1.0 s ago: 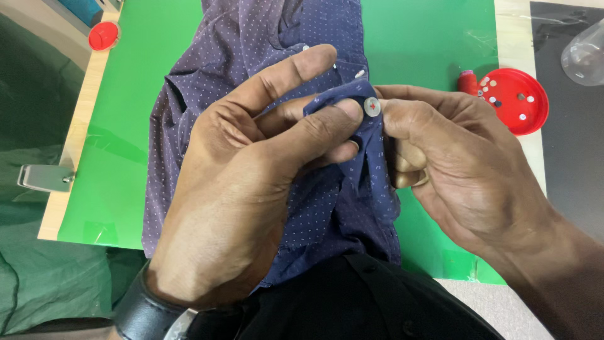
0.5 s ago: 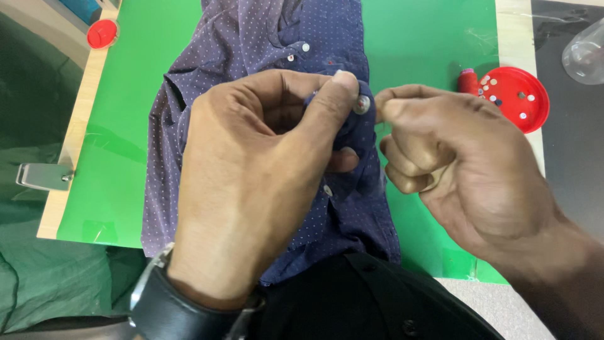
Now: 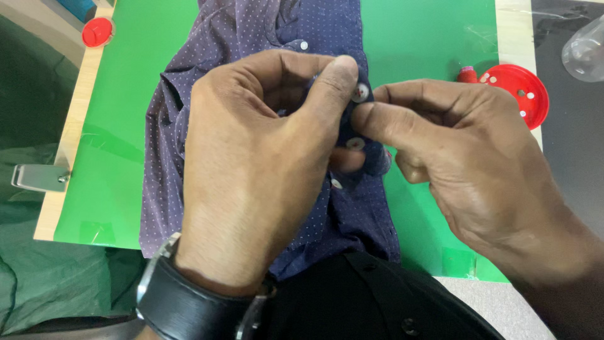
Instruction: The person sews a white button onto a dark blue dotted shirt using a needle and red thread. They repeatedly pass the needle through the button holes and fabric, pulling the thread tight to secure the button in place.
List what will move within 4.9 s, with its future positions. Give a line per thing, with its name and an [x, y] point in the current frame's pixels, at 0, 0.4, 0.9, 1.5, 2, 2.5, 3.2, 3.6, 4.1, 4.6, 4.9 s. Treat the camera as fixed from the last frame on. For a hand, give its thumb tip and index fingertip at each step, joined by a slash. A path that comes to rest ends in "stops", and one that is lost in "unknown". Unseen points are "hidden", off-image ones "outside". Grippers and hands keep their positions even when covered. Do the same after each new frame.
dark blue dotted shirt: [342, 176] [348, 168] [340, 166] [345, 173] [341, 168] [327, 177] [317, 174] [323, 177] [325, 178] [324, 176] [330, 174]
white button: [361, 93] [369, 98] [367, 97] [379, 110] [380, 107] [363, 120] [348, 105] [357, 107] [362, 107] [364, 111] [368, 111]
needle with red thread: hidden hidden hidden hidden [390, 107] [370, 117] [363, 108] [368, 99] stops
left hand: [347, 62]/[354, 81] [349, 58]/[352, 90] [350, 90]/[352, 91] [362, 99]/[366, 104] [359, 104]/[336, 54] [338, 123]/[303, 91] [318, 109]/[276, 81] [321, 108]/[280, 82] [327, 110]/[283, 80] [343, 104]/[284, 77] [346, 107]/[279, 82]
right hand: [379, 121]/[359, 117] [394, 107]/[378, 124] [397, 112]/[369, 116] [405, 99]/[422, 137] [400, 111]/[424, 145] [381, 118]/[358, 126] [405, 107]/[379, 101] [379, 131]/[359, 110] [375, 132]/[353, 114] [379, 131]/[363, 110] [378, 124]/[366, 90]

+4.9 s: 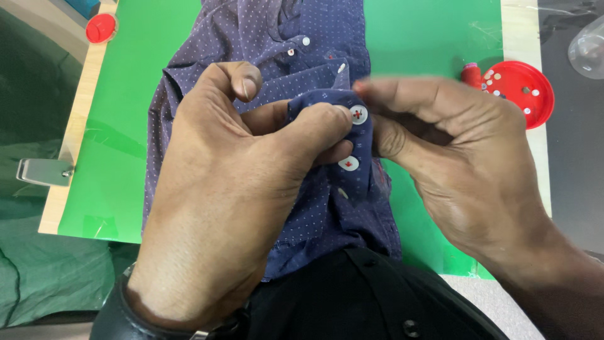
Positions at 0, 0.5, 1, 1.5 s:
needle with red thread: [359, 104] [356, 109] [352, 114] [372, 119]
right hand: [370, 126]/[358, 93] [385, 133]/[401, 99] [363, 121]/[370, 104] [380, 119]/[391, 106]

